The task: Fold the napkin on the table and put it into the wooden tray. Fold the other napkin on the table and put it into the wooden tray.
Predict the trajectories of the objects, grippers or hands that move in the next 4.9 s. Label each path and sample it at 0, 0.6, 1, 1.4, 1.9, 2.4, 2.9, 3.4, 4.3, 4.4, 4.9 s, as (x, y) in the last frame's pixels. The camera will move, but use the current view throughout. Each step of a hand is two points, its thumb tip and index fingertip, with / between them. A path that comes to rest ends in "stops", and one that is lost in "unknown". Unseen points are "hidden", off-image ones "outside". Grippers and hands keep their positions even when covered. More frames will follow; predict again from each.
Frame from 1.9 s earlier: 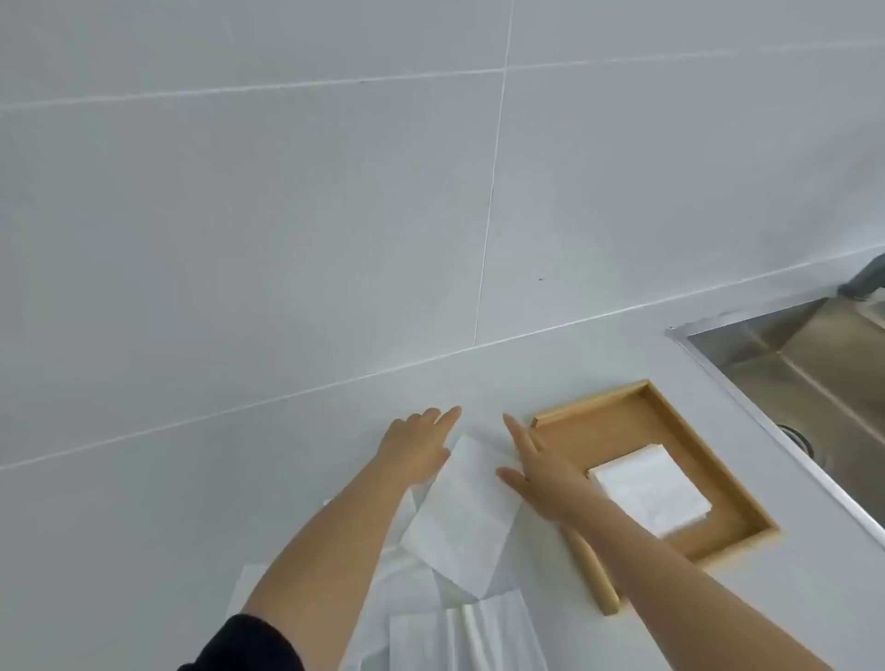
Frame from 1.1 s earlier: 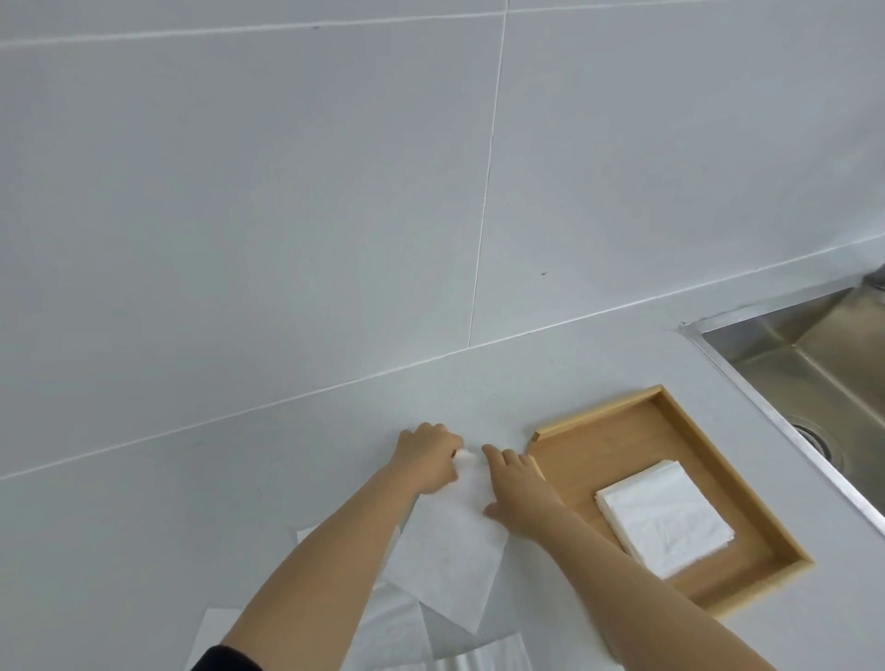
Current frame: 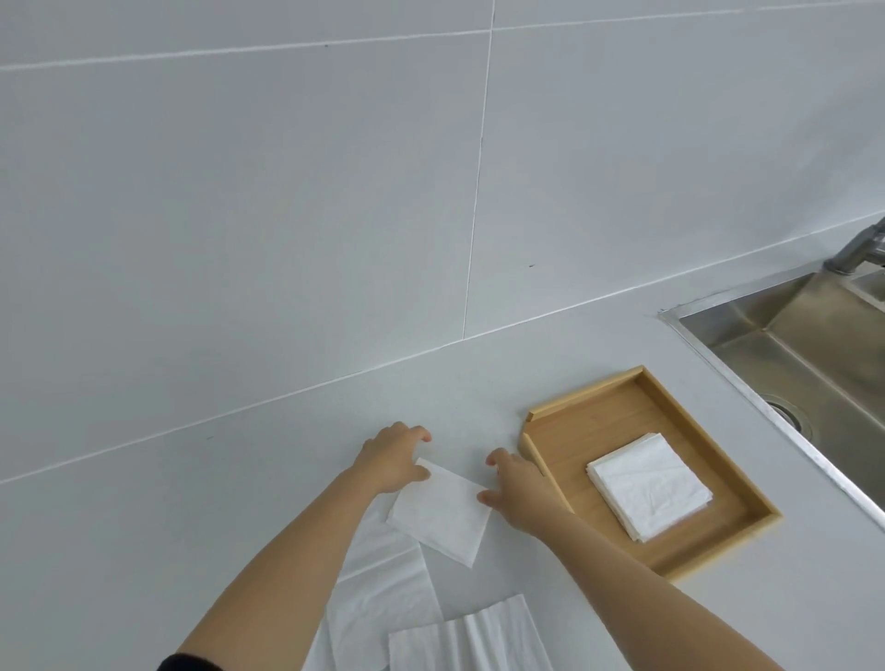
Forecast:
white paper napkin: (441, 512) (438, 529) (478, 483) (607, 455) (668, 480) stops
white paper napkin: (379, 578) (379, 578) (379, 578) (379, 578) (379, 578) (379, 578) (379, 578) (379, 578) (382, 549) (378, 537) (374, 552)
left hand: (425, 467)/(425, 434) (428, 501)/(422, 472) (438, 465)/(437, 461) (547, 441)/(545, 423) (621, 475)/(618, 463) (617, 471)/(600, 446) (445, 471)/(400, 405) (326, 531)/(299, 469) (341, 488)/(330, 498) (330, 478)/(323, 494) (335, 547)/(340, 536)
right hand: (476, 487)/(485, 457) (467, 521)/(476, 501) (508, 464)/(510, 459) (623, 441)/(616, 426) (681, 458)/(663, 447) (657, 449)/(651, 432) (510, 442)/(517, 373) (377, 516)/(377, 449) (410, 467)/(407, 468) (411, 454)/(404, 457) (404, 518)/(397, 512)

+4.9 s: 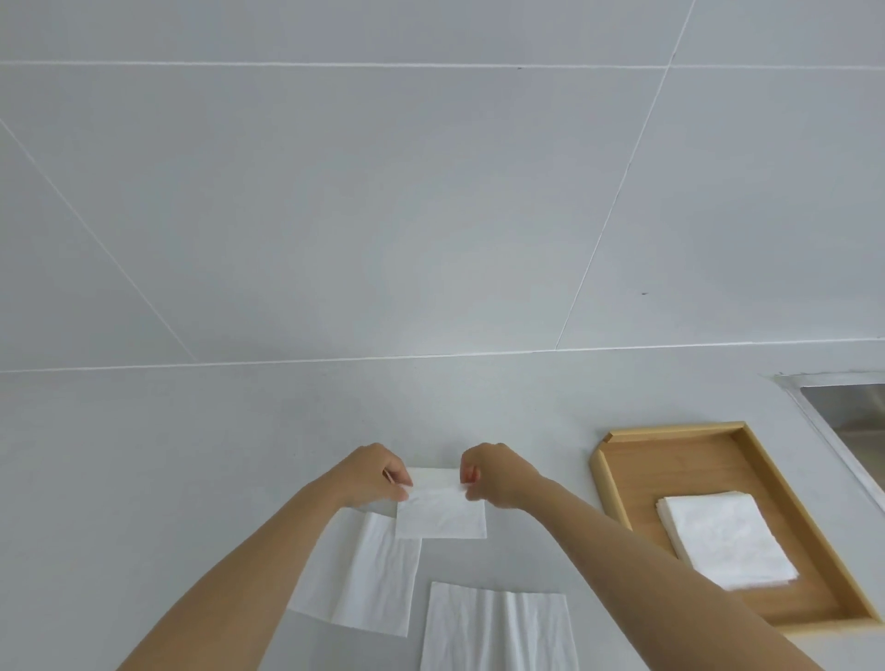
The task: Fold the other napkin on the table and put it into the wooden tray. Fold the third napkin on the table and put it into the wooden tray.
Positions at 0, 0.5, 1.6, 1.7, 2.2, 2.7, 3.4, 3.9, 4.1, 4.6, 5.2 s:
white paper napkin: (441, 505) (443, 504) (557, 448) (606, 458) (721, 529) (713, 537) stops
white paper napkin: (357, 570) (357, 570) (357, 570) (357, 570) (357, 570) (357, 570) (357, 570) (357, 570) (357, 570) (341, 585) (319, 545)
left hand: (406, 494)/(410, 488) (419, 476)/(417, 436) (507, 437)/(496, 406) (557, 442)/(559, 423) (687, 515)/(675, 485) (680, 505)/(660, 491) (480, 483)/(456, 425) (307, 537)/(272, 486) (302, 563)/(257, 525) (298, 557)/(288, 564) (283, 508)/(290, 509)
right hand: (470, 490)/(464, 483) (467, 478)/(463, 439) (581, 429)/(596, 407) (631, 438)/(644, 430) (767, 517)/(739, 492) (743, 531)/(732, 498) (565, 502)/(591, 429) (377, 542)/(396, 463) (340, 547)/(357, 471) (319, 539)/(319, 465) (354, 483)/(351, 481)

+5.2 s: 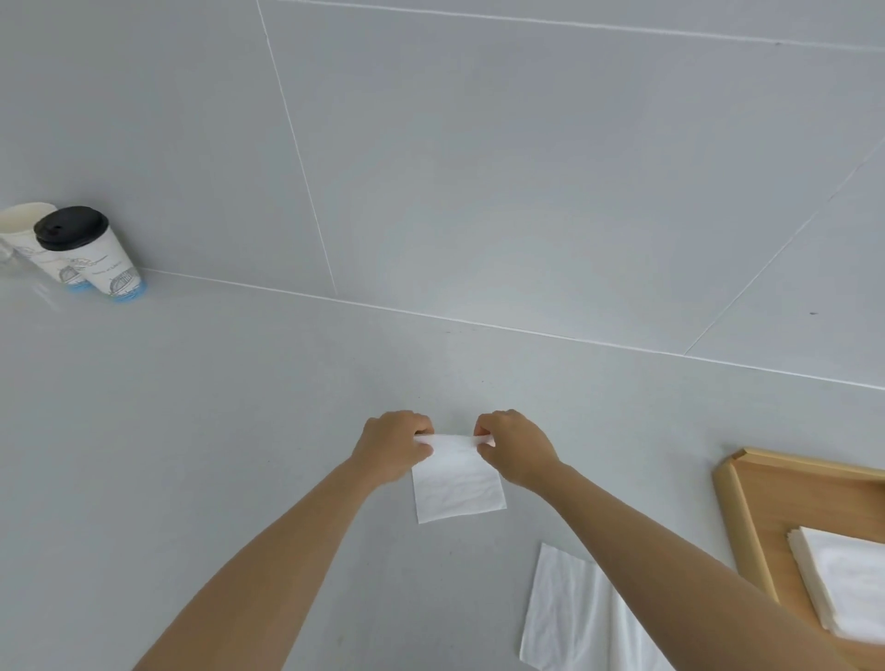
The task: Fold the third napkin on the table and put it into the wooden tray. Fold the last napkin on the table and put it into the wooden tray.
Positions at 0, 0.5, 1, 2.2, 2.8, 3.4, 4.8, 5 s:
white paper napkin: (458, 477) (459, 483) (459, 495) (825, 509) (877, 586) stops
white paper napkin: (585, 618) (585, 618) (585, 618) (585, 618) (585, 618) (585, 618) (612, 653) (604, 642)
left hand: (421, 438)/(425, 441) (421, 448)/(411, 442) (436, 484)/(429, 449) (752, 474)/(773, 475) (829, 562)/(811, 525) (816, 510)/(786, 469) (562, 608)/(537, 582) (542, 573)/(549, 577)
right hand: (484, 433)/(477, 431) (476, 441)/(483, 429) (474, 479)/(476, 444) (857, 512)/(843, 493) outside outside (539, 584)/(533, 510) (551, 585)/(538, 522)

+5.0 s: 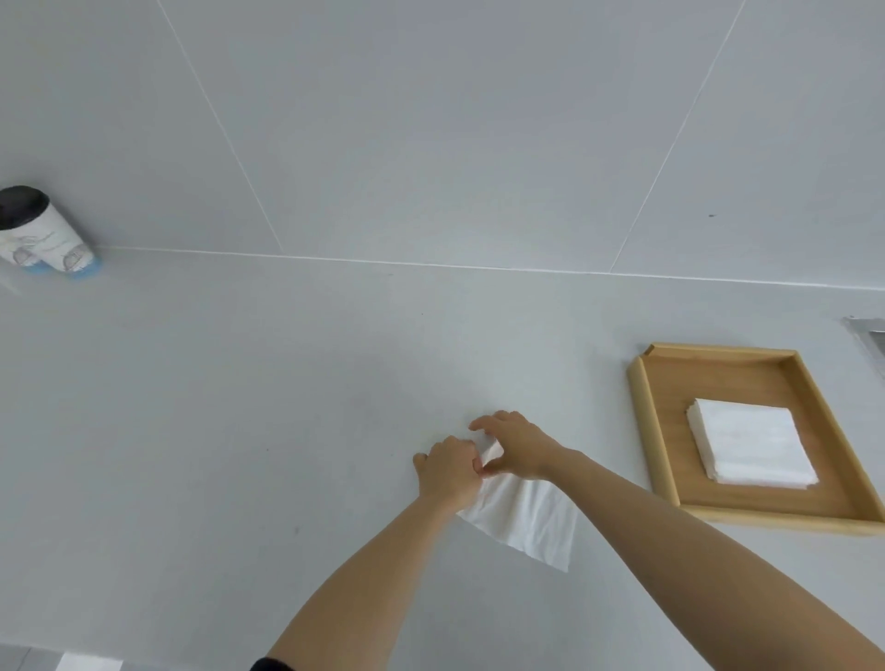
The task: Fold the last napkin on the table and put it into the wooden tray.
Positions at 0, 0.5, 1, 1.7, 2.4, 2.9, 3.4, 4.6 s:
white paper napkin: (523, 509) (514, 502) (500, 423) (503, 435) (504, 452) (540, 387) (747, 342) (766, 443)
left hand: (471, 462)/(478, 466) (485, 425)/(483, 412) (470, 381)/(479, 383) (469, 401)/(462, 390) (479, 443)/(473, 415) (505, 374)/(507, 366) (678, 321)/(690, 305) (706, 413)/(701, 377)
right hand: (477, 470)/(469, 423) (495, 428)/(491, 429) (533, 379)/(531, 381) (522, 387)/(524, 381) (517, 448)/(523, 422) (561, 384)/(566, 370) (767, 326)/(778, 312) (795, 430)/(775, 403)

